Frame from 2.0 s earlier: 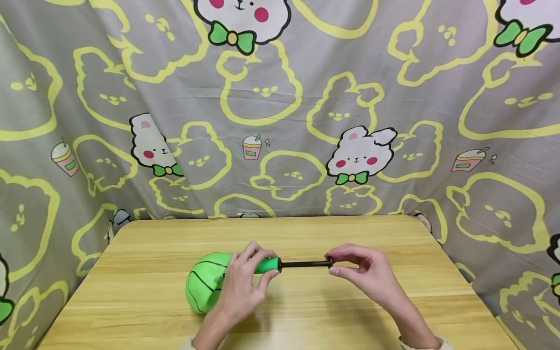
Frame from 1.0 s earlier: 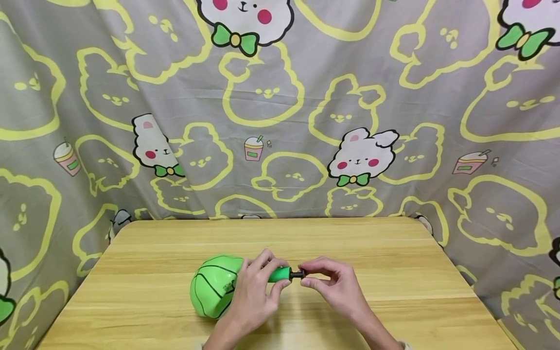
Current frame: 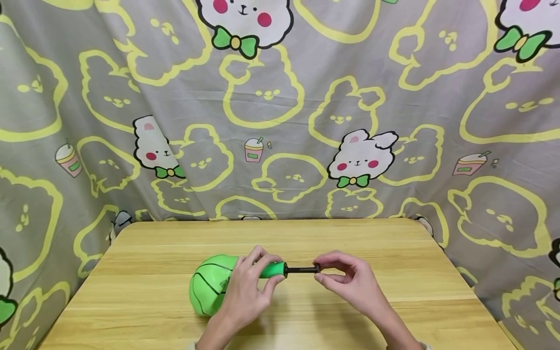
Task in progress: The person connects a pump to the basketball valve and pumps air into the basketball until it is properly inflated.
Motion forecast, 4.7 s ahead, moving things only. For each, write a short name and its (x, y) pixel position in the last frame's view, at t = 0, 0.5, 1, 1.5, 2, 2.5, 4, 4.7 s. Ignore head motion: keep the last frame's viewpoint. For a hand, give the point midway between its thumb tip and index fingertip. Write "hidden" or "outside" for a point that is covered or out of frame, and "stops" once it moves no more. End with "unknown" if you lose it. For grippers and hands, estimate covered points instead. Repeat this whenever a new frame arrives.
right hand: (318, 274) (336, 267) (327, 270) (312, 274) (300, 280) (307, 276) (323, 267) (305, 276)

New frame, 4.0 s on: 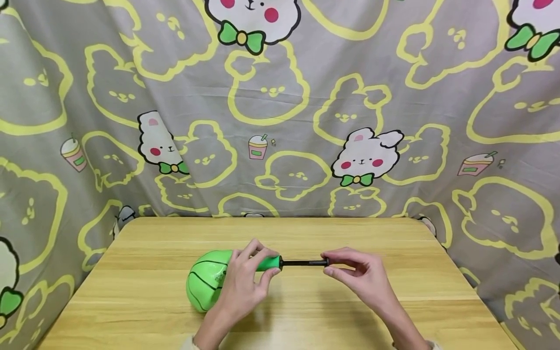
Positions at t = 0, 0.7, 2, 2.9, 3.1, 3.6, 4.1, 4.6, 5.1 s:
green and black hand pump: (277, 262) (283, 269) (276, 263) (279, 265) (281, 266) (287, 272) (285, 270) (280, 264) (273, 260)
left hand: (280, 267) (289, 274) (280, 266) (284, 268) (285, 271) (292, 277) (290, 274) (283, 269) (277, 263)
right hand: (327, 266) (308, 274) (330, 267) (323, 267) (316, 269) (302, 276) (305, 275) (316, 269) (332, 265)

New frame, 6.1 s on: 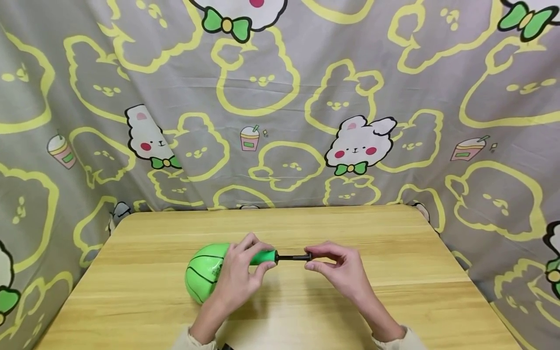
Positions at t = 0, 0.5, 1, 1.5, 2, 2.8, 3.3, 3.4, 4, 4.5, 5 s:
green and black hand pump: (271, 257) (280, 263) (280, 262) (272, 257) (267, 252) (275, 257) (281, 263) (281, 264) (278, 260) (269, 254) (267, 252)
left hand: (277, 260) (284, 267) (284, 265) (277, 260) (271, 255) (280, 260) (287, 267) (287, 267) (284, 264) (273, 256) (271, 254)
right hand: (308, 260) (294, 267) (297, 267) (307, 261) (326, 252) (309, 259) (296, 267) (297, 268) (302, 267) (320, 257) (327, 256)

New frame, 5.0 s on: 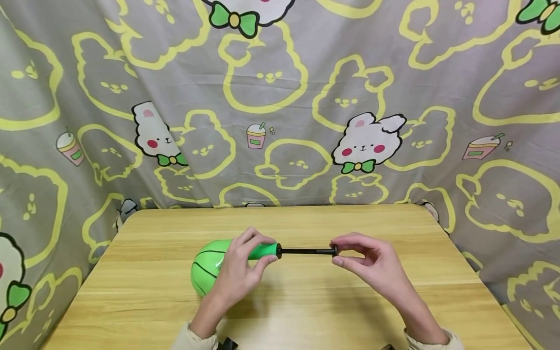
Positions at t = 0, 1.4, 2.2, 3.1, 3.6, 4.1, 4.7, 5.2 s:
green and black hand pump: (274, 251) (287, 261) (282, 257) (274, 252) (278, 255) (282, 258) (287, 262) (285, 258)
left hand: (278, 253) (292, 266) (286, 261) (279, 256) (283, 258) (287, 262) (292, 266) (289, 262)
right hand: (335, 256) (302, 267) (315, 262) (335, 255) (327, 257) (314, 261) (303, 267) (313, 263)

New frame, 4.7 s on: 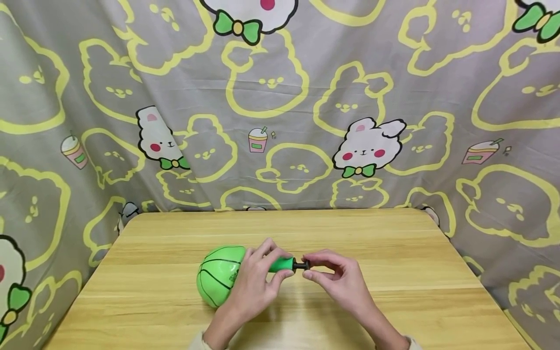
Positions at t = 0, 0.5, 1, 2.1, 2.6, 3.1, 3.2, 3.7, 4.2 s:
green and black hand pump: (289, 264) (286, 261) (276, 255) (279, 257) (283, 262) (288, 265) (288, 265) (283, 261) (273, 254)
left hand: (294, 269) (290, 265) (280, 258) (285, 261) (289, 265) (293, 269) (293, 268) (288, 264) (276, 257)
right hand: (305, 270) (314, 266) (330, 256) (326, 259) (311, 266) (303, 270) (304, 270) (312, 266) (329, 257)

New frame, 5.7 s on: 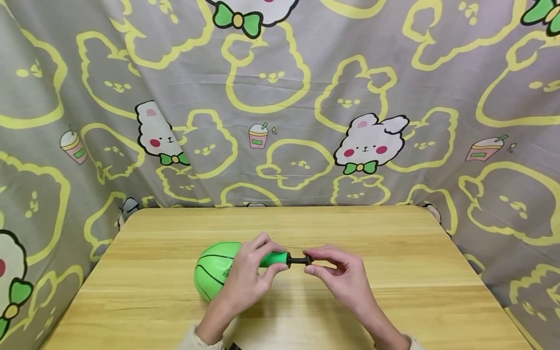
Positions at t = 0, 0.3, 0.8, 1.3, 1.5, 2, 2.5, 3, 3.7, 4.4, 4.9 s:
green and black hand pump: (283, 260) (287, 262) (286, 260) (277, 254) (272, 252) (271, 251) (274, 253) (278, 256) (285, 260) (281, 256) (279, 254)
left hand: (289, 263) (292, 265) (291, 264) (280, 258) (276, 256) (274, 254) (277, 255) (283, 259) (289, 264) (286, 260) (284, 255)
right hand: (306, 263) (303, 266) (306, 265) (320, 258) (326, 255) (333, 254) (323, 255) (308, 260) (301, 265) (324, 257) (342, 253)

